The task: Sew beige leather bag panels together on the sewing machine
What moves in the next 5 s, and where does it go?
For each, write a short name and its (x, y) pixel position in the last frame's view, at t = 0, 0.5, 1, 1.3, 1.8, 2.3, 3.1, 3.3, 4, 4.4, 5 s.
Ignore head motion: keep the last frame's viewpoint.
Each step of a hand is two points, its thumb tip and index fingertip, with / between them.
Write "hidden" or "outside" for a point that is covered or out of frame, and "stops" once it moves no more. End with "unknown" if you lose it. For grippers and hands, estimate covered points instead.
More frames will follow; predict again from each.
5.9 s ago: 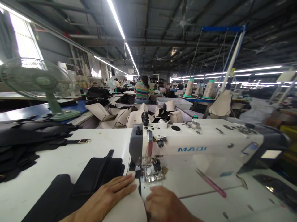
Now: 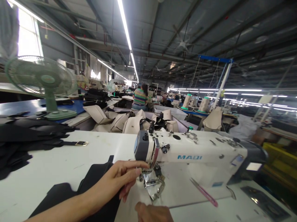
beige leather bag panel: (130, 207) (135, 220) outside (127, 220) (134, 216) (135, 217) (136, 215) (136, 215) (136, 214) (135, 218) (135, 219)
pink thread snips: (205, 193) (205, 193) (205, 193) (205, 193) (205, 193) (205, 193) (196, 186) (192, 186) (195, 189) (198, 192) (198, 192)
left hand: (141, 169)/(147, 168) (139, 207)/(150, 213) (136, 202)/(140, 215) (140, 191)/(140, 196) (139, 187)/(140, 189) (151, 191)/(149, 195) (141, 183)/(144, 187) (142, 184)/(146, 188) (140, 183)/(144, 187) (136, 179)/(139, 180) (136, 180)/(138, 180)

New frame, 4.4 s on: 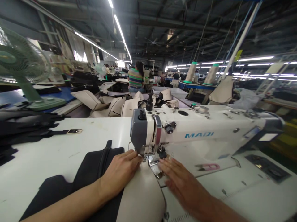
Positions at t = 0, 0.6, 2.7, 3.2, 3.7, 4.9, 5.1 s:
beige leather bag panel: (142, 197) (142, 198) (142, 180) (142, 183) (142, 187) (143, 189) (143, 189)
right hand: (171, 178)/(163, 166) (163, 157)/(167, 167) unknown

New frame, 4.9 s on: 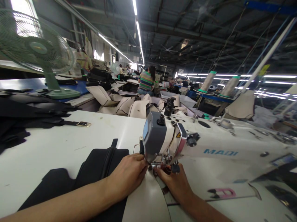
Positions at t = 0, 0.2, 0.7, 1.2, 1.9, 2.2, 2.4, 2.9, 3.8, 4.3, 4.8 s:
beige leather bag panel: (146, 202) (146, 202) (146, 201) (150, 210) (150, 208) (149, 209) (149, 207) (148, 217) (148, 195) outside hidden
left hand: (146, 166)/(148, 171) (146, 166)/(149, 170) (146, 174)/(147, 170) (150, 188)/(152, 182) (147, 193)/(154, 178) (147, 194)/(154, 179) (147, 193)/(154, 178) (147, 198)/(156, 179) (144, 196)/(153, 176) (113, 170)/(116, 177) outside
right hand: (156, 167)/(159, 175) (154, 167)/(156, 174) (164, 166)/(165, 172) (172, 169)/(174, 170) (168, 164)/(168, 175) (173, 160)/(171, 171) (171, 162)/(172, 176) (175, 154)/(169, 169) (171, 212)/(169, 217) (171, 221)/(160, 212) outside

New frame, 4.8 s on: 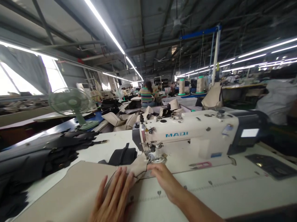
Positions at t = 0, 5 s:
beige leather bag panel: (77, 194) (91, 177)
right hand: (153, 175)/(143, 173) (154, 172)/(144, 165)

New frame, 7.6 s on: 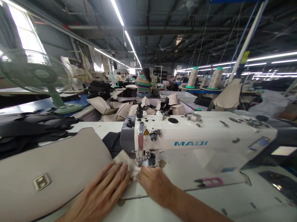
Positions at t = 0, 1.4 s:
beige leather bag panel: (58, 176) (68, 174)
right hand: (138, 178)/(140, 183) (137, 178)/(136, 175)

